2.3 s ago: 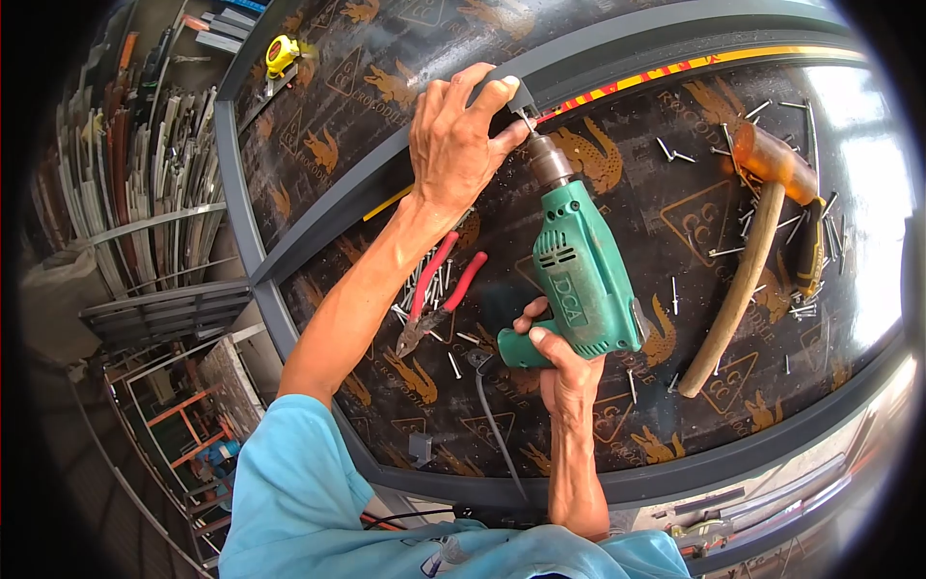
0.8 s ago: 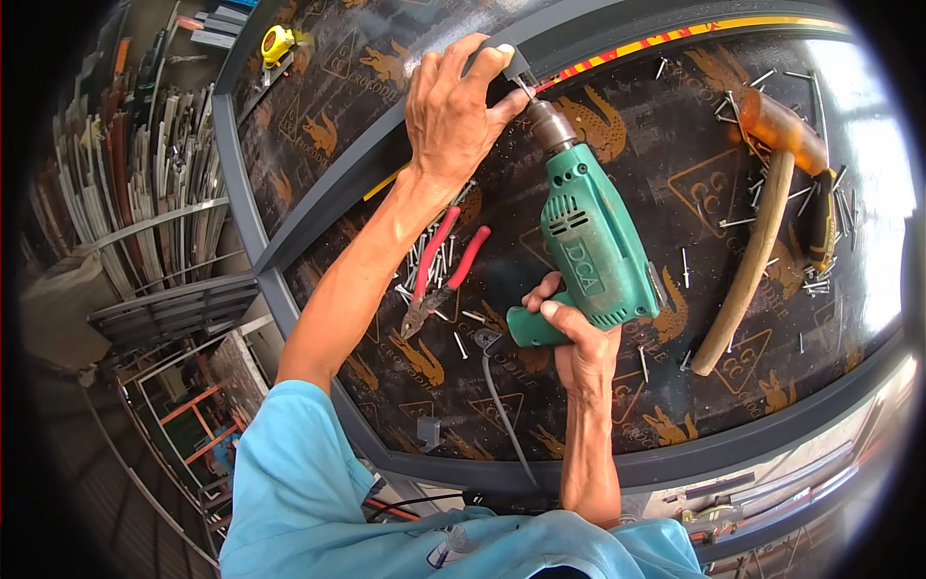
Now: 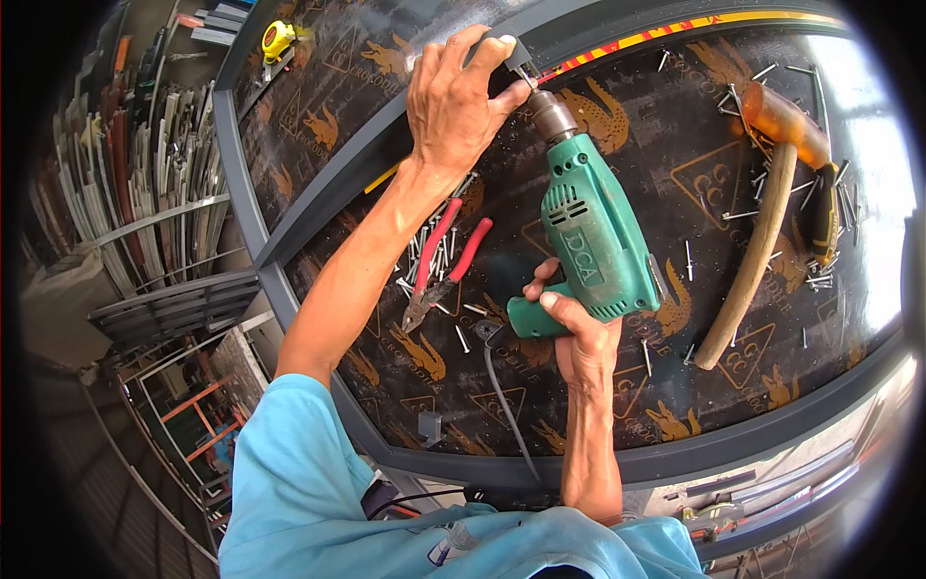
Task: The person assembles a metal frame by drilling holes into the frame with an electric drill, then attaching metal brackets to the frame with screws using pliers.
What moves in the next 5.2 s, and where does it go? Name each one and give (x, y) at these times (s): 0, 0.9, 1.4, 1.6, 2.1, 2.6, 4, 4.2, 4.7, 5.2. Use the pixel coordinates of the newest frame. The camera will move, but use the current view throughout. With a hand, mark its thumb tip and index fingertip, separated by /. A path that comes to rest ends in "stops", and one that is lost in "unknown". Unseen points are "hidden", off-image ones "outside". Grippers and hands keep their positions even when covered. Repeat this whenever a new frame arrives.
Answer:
green electric drill: (590, 229) (586, 223) (585, 221) (591, 229) (622, 263) (618, 254) hidden (621, 251) (618, 243) (604, 231)
right hand: (547, 300)/(563, 244) (543, 296)/(561, 234) (544, 297)/(556, 235) (549, 306)/(564, 240) (589, 340)/(593, 273) (585, 329)/(592, 263) unknown

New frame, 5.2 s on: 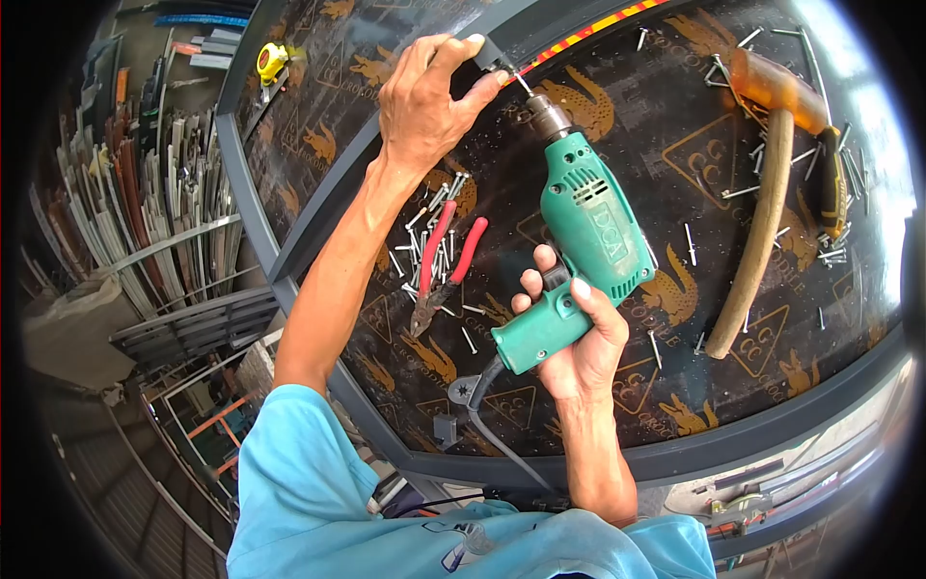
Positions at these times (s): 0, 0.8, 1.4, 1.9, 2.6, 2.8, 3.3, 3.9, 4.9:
right hand: (581, 284)/(559, 237) (562, 285)/(558, 234) unknown

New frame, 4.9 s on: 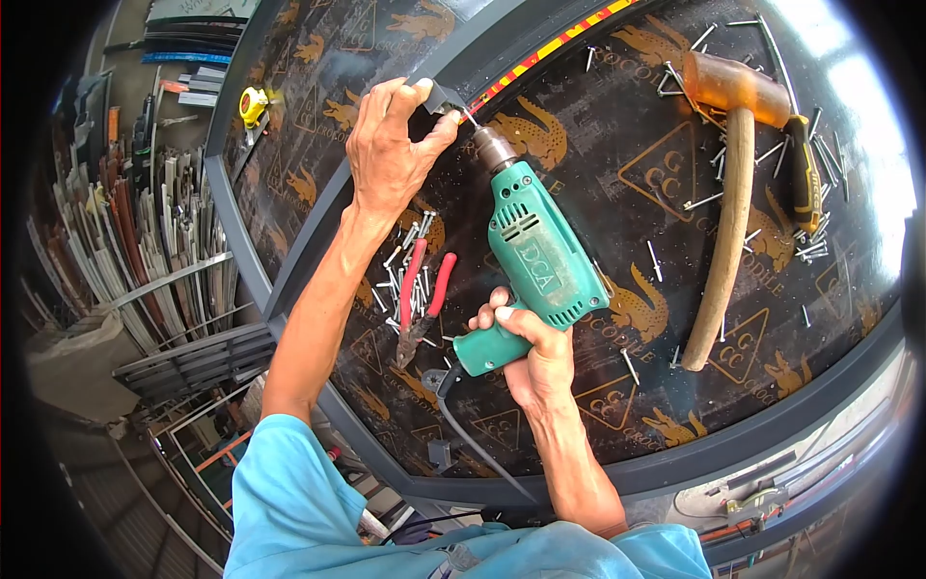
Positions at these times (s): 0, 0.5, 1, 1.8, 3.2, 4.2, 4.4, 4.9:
green electric drill: (538, 249) (538, 249) (535, 241) (580, 341) hidden hidden hidden hidden
small gray metal bracket: (440, 98) (440, 99) (439, 98) (428, 104) (653, 312) hidden hidden hidden
left hand: (450, 117)/(424, 92) (451, 118)/(422, 86) (454, 117)/(425, 91) (441, 115)/(415, 91) (697, 294)/(633, 277) unknown
right hand: (503, 315)/(506, 268) (504, 317)/(507, 268) (504, 312)/(507, 263) (555, 420)/(546, 359) unknown

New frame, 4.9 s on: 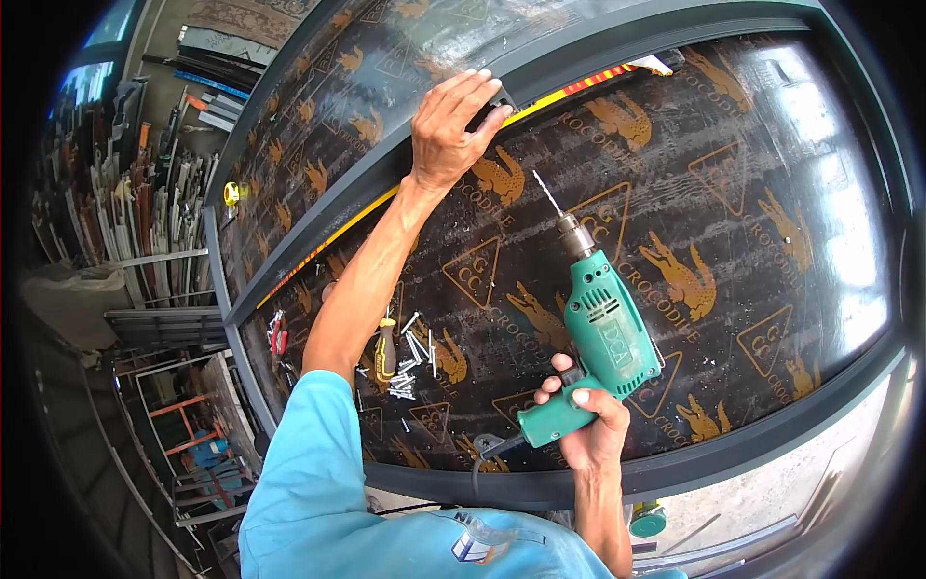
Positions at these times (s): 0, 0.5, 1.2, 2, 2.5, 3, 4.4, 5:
green electric drill: (606, 326) (587, 278) (566, 261) (574, 260) (574, 260) (591, 274) (580, 254) (577, 254)
left hand: (504, 110)/(496, 84) (505, 120)/(490, 81) (502, 119)/(491, 82) (503, 121)/(490, 83) (504, 120)/(490, 83) (511, 130)/(499, 92) stops
right hand: (579, 396)/(574, 345) (553, 344)/(554, 290) (530, 325)/(535, 276) (543, 319)/(544, 275) (544, 314)/(546, 269) (560, 335)/(558, 290) (553, 314)/(549, 270) (548, 314)/(548, 269)

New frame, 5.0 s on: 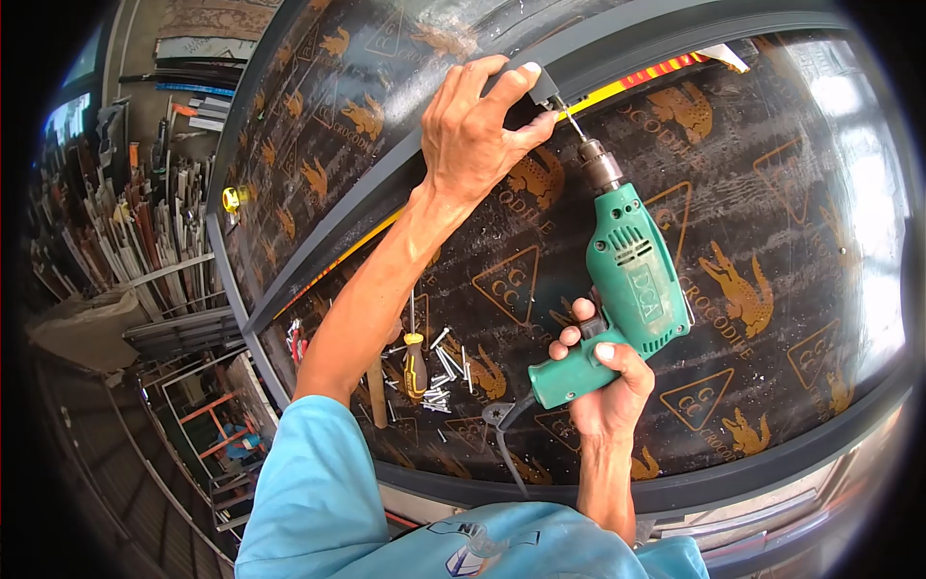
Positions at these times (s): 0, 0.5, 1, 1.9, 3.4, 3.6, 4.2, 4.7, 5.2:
green electric drill: (634, 274) (631, 265) (630, 262) (629, 262) (623, 266) (622, 265) (625, 263) (625, 262) (628, 254)
right hand: (604, 350)/(598, 287) (604, 343)/(598, 281) (599, 343)/(597, 281) (596, 337)/(591, 282) (587, 336)/(582, 283) (589, 336)/(585, 282) (590, 336)/(586, 282) (586, 332)/(584, 281) (590, 322)/(593, 268)

